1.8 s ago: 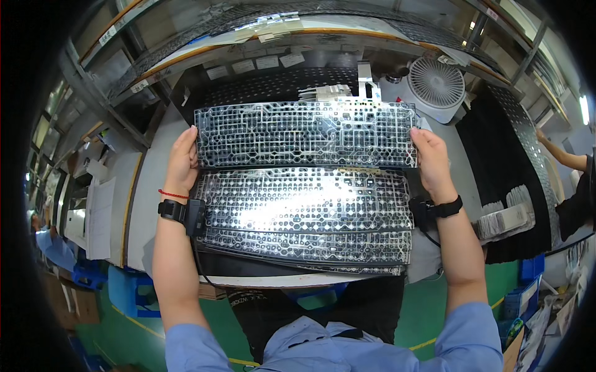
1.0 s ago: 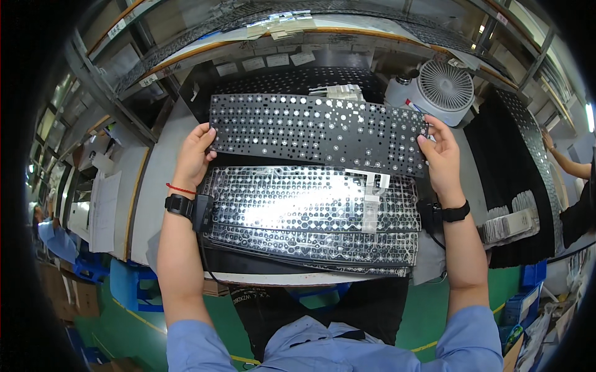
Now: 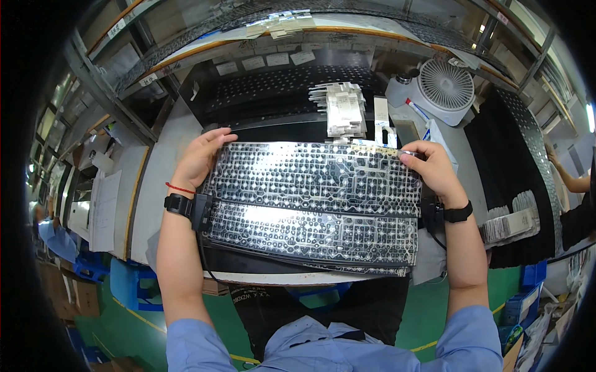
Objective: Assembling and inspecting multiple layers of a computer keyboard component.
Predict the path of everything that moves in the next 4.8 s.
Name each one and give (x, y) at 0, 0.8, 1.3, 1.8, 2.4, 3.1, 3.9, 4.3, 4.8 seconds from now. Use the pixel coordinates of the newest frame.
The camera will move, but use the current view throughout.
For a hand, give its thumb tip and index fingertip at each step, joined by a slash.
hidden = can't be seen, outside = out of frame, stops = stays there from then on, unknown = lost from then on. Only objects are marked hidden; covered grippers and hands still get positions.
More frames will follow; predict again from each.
keyboard membrane sheet with black backing: (317, 176) (314, 150) (314, 127) (315, 125) (305, 141) (305, 137) (303, 133) (301, 134) (307, 127)
left hand: (221, 134)/(229, 128) (216, 129)/(224, 131) (206, 125)/(214, 125) (207, 125)/(214, 127) (268, 195)/(270, 137) (249, 175)/(268, 156) (245, 166)/(268, 142) (246, 160)/(263, 145) (266, 221)/(251, 195)
right hand: (401, 158)/(400, 157) (410, 145)/(409, 145) (418, 135)/(413, 140) (420, 132)/(414, 128) (417, 138)/(412, 131) (419, 139)/(414, 131) stops

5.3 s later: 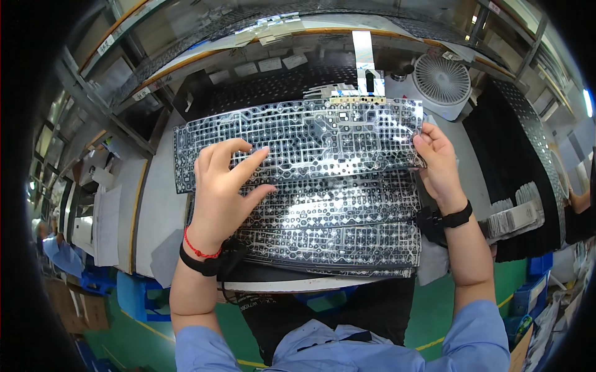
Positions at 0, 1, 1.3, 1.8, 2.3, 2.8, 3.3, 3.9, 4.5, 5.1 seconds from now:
keyboard membrane sheet with black backing: (302, 140) (298, 135) (313, 147) (314, 148) (315, 148) (316, 152) (315, 153) (315, 153) (315, 152) (316, 143)
left hand: (265, 189)/(265, 156) (269, 203)/(262, 195) (263, 256)/(260, 245) (302, 267)/(303, 259) (301, 270)/(303, 262) (304, 293)/(305, 287) (304, 294)/(304, 288) (305, 304)/(303, 304) (303, 319)/(310, 314) (174, 131)/(187, 126)

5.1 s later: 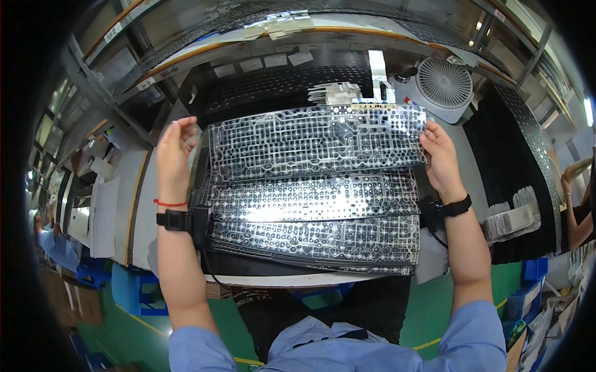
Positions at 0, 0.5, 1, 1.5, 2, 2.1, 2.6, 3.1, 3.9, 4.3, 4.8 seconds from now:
keyboard membrane sheet with black backing: (318, 140) (322, 136) (323, 133) (319, 123) (316, 122) (316, 119) (318, 126) (321, 139) (293, 86) stops
keyboard membrane sheet with black backing: (314, 197) (314, 197) (314, 197) (314, 197) (314, 197) (314, 197) (314, 197) (314, 197) (314, 197) (321, 189) (325, 166)
left hand: (178, 122)/(191, 117) (210, 134)/(217, 136) (208, 132)/(215, 132) (206, 130)/(214, 130) (205, 130)/(213, 130) (205, 130)/(213, 130) (200, 129)/(211, 129) (192, 127)/(206, 127) (191, 128)/(199, 125) (190, 127)/(201, 132) (212, 136)/(222, 134)
right hand: (421, 135)/(417, 122) (424, 131)/(416, 127) (423, 130)/(415, 135) (455, 136)/(447, 144) (451, 123)/(431, 140) (450, 121)/(432, 130) (426, 131)/(418, 136) (433, 129)/(426, 130) (428, 130)/(420, 127) (397, 162)/(394, 157) (414, 141)/(409, 137)

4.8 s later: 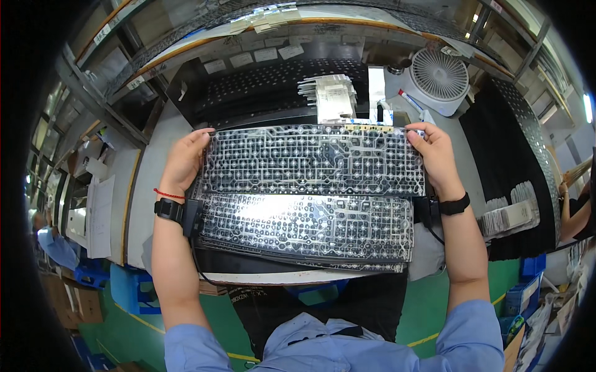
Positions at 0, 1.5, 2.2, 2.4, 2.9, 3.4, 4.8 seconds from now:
keyboard membrane sheet with black backing: (313, 161) (303, 144) (305, 120) (306, 138) (308, 124) (276, 77) (276, 77)
keyboard membrane sheet with black backing: (306, 223) (306, 223) (306, 223) (306, 223) (306, 223) (306, 223) (305, 125)
left hand: (202, 133)/(212, 130) (199, 129)/(206, 132) (187, 128)/(196, 130) (186, 124)/(195, 124) (198, 128)/(204, 133) (177, 123)/(187, 126) (194, 126)/(203, 128)
right hand: (408, 134)/(403, 130) (413, 126)/(406, 128) (424, 123)/(415, 127) (429, 122)/(423, 122) (418, 128)/(425, 104) (399, 142)/(394, 141) (417, 125)/(410, 132)

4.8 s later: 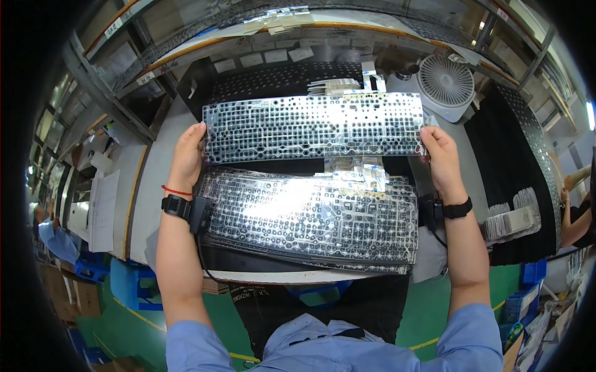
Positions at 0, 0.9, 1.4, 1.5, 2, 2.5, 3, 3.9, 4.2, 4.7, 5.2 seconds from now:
keyboard membrane sheet with black backing: (314, 126) (317, 135) (316, 127) (307, 112) (290, 84) stops
keyboard membrane sheet with black backing: (309, 217) (309, 217) (309, 217) (309, 217) (309, 217) (309, 217) (312, 211) (315, 173) (317, 163) (314, 128) (317, 114)
left hand: (203, 123)/(212, 126) (199, 121)/(209, 117) (204, 126)/(211, 123) (198, 126)/(205, 121) (193, 124)/(203, 119) (197, 124)/(206, 121) (204, 126)/(216, 125) (212, 129)/(220, 134) (212, 128)/(222, 133) (205, 125)/(214, 127) (189, 122)/(202, 125)
right hand: (424, 129)/(417, 136) (429, 130)/(426, 121) (428, 129)/(427, 115) (430, 127)/(426, 115) (390, 180)/(397, 177) (392, 187)/(395, 170) (397, 185)/(392, 161) (406, 152)/(403, 153) (411, 143)/(408, 147) (421, 131)/(414, 135) (438, 125)/(428, 128)

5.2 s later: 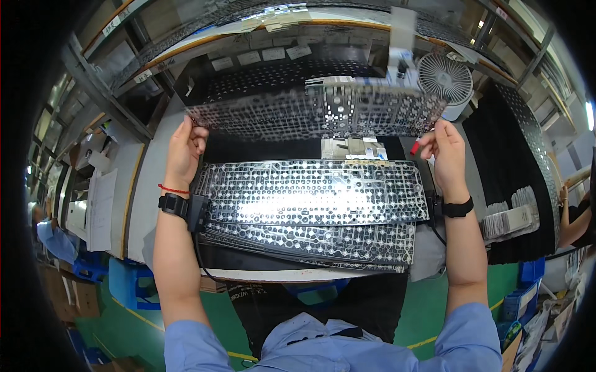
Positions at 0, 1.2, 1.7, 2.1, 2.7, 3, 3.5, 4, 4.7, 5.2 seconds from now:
keyboard membrane sheet with black backing: (315, 111) (286, 78) stops
keyboard membrane sheet with black backing: (315, 193) (312, 192) (315, 169) (312, 144) (313, 125) (317, 122) (322, 122) (323, 122) (319, 125) (318, 125)
marker pen with red cap: (421, 141) (424, 131) (426, 125) hidden hidden hidden (427, 150) hidden hidden hidden
left hand: (186, 120)/(199, 123) (187, 120)/(196, 114) (205, 124)/(218, 125) (206, 124)/(215, 127) (201, 122)/(210, 124) (209, 125)/(215, 125) (185, 119)/(193, 120) (265, 267)/(261, 266) (206, 125)/(211, 130) (191, 118)/(201, 115)
right hand: (436, 122)/(426, 126) (401, 159)/(398, 145) (407, 145)/(407, 146) (417, 131)/(413, 135) (423, 127)/(416, 132) (426, 126)/(420, 126) (426, 125)/(420, 126) (421, 127)/(415, 127) (426, 125)/(418, 125) (435, 125)/(430, 124)

